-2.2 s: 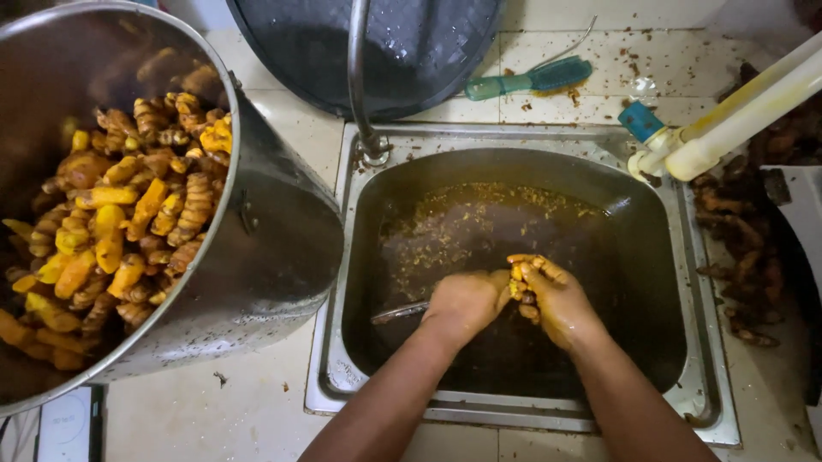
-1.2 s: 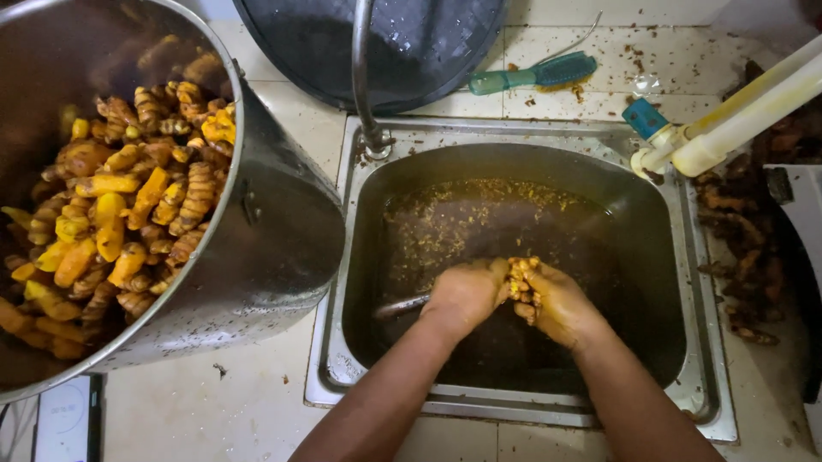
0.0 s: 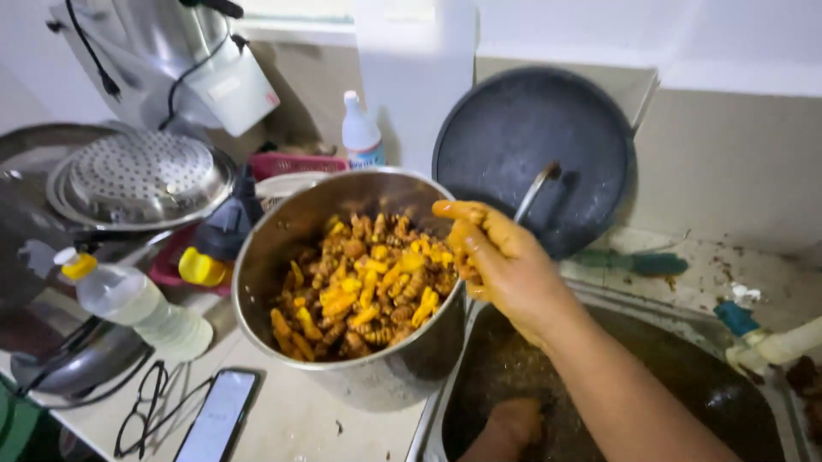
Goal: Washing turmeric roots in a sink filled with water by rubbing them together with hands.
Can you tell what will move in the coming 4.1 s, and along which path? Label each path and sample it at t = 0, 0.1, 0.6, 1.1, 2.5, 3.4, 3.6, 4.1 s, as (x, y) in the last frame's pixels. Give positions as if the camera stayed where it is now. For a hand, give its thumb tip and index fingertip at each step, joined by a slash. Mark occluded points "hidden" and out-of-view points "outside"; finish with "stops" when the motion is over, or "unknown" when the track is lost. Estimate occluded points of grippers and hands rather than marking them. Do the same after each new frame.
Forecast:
handful of turmeric roots: (464, 257) (480, 272) (632, 442) (624, 451) stops
metal peeling knife: hidden hidden (576, 378) (514, 444) (505, 437) (506, 442) stops
left hand: (540, 437)/(531, 427) (525, 400)/(519, 383) (576, 394)/(577, 391) (623, 443)/(593, 419) (620, 441)/(595, 422) (623, 445)/(606, 429) (624, 452)/(608, 443) (623, 449)/(599, 426)
right hand: (462, 223)/(437, 210) (476, 233)/(447, 231) (634, 411)/(612, 398) (623, 424)/(618, 420) (623, 421)/(609, 416) (629, 423)/(613, 422) stops

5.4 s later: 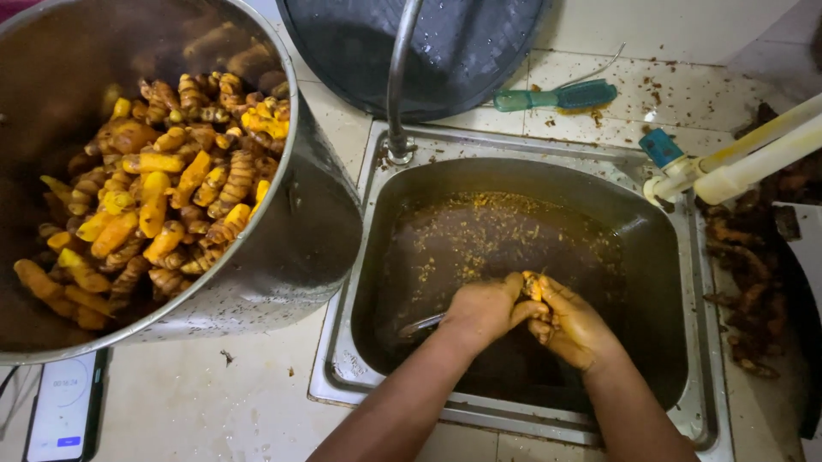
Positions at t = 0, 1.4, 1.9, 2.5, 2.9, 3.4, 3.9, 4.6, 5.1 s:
left hand: (541, 311)/(513, 293) (536, 304)/(509, 286) (534, 309)/(518, 300) (536, 310)/(515, 295) (536, 311)/(519, 302) (537, 310)/(513, 284) (535, 316)/(514, 310) (483, 300)/(484, 294) (545, 316)/(517, 288)

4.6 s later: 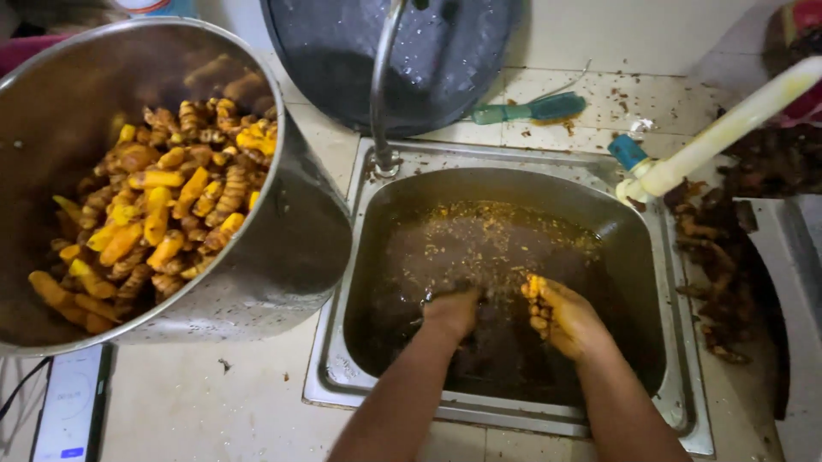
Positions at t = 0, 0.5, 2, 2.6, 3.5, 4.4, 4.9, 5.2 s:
metal peeling knife: (418, 337) (421, 339) (419, 333) (416, 337) (417, 330) (414, 321) (416, 326) (503, 281)
left hand: (474, 306)/(475, 300) (528, 315)/(503, 291) (526, 313)/(506, 312) (525, 304)/(501, 301) (521, 308)/(494, 299) (522, 312)/(500, 310) (521, 315)/(501, 315) (513, 301)/(496, 281)

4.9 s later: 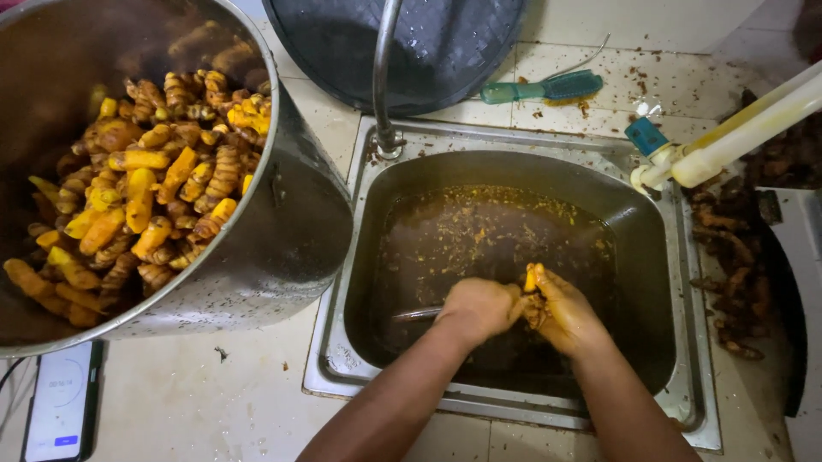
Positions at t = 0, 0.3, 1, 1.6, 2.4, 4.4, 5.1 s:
handful of turmeric roots: (534, 293) (533, 295) (546, 274) (537, 283) (528, 294) hidden (512, 298)
metal peeling knife: (419, 313) (509, 269) (488, 256) (508, 260) (416, 321) hidden (454, 272)
left hand: (527, 304)/(506, 303) (520, 290)/(502, 269) (502, 259)/(494, 258) (509, 274)/(503, 264) (517, 284)/(504, 282) (565, 283)/(551, 273) (449, 296)/(445, 289)

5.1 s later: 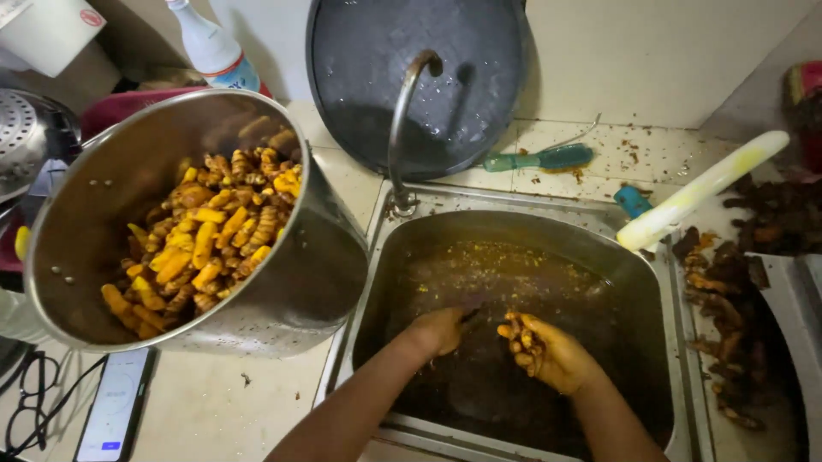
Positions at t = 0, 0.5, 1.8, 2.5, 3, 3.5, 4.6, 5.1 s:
handful of turmeric roots: (521, 341) (527, 355) (535, 351) stops
metal peeling knife: (469, 314) (508, 336) (428, 360) stops
left hand: (462, 336)/(460, 330) (522, 351)/(519, 322) (528, 350)/(507, 335) (532, 353)/(509, 331) (533, 356)/(508, 336) (529, 354)/(512, 342) (531, 357)/(513, 347) (529, 355)/(510, 334)
right hand: (526, 322)/(511, 319) (535, 329)/(520, 331) (536, 333)/(530, 326) (543, 331)/(531, 319) (539, 330)/(526, 322) stops

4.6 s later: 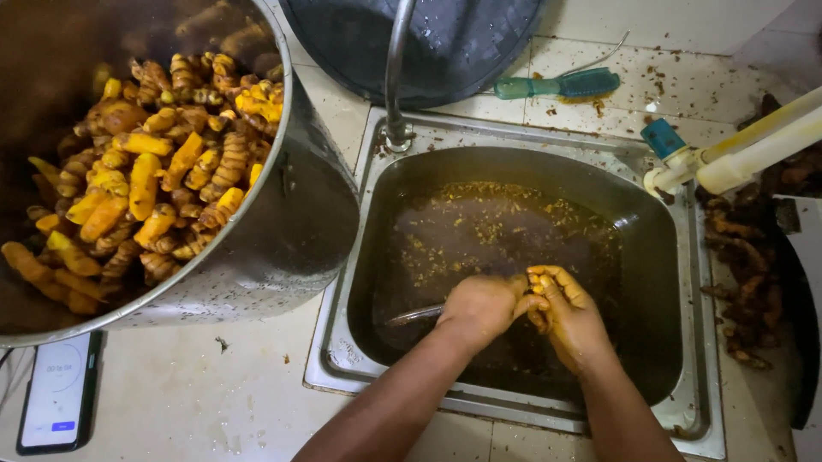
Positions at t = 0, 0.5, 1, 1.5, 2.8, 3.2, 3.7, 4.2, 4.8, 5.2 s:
left hand: (536, 305)/(515, 294) (534, 303)/(512, 282) (532, 302)/(511, 277) (538, 300)/(508, 281) (536, 304)/(512, 289) (536, 305)/(515, 296) (536, 306)/(516, 303) (538, 313)/(510, 287) (539, 310)/(514, 292) (537, 310)/(515, 297)

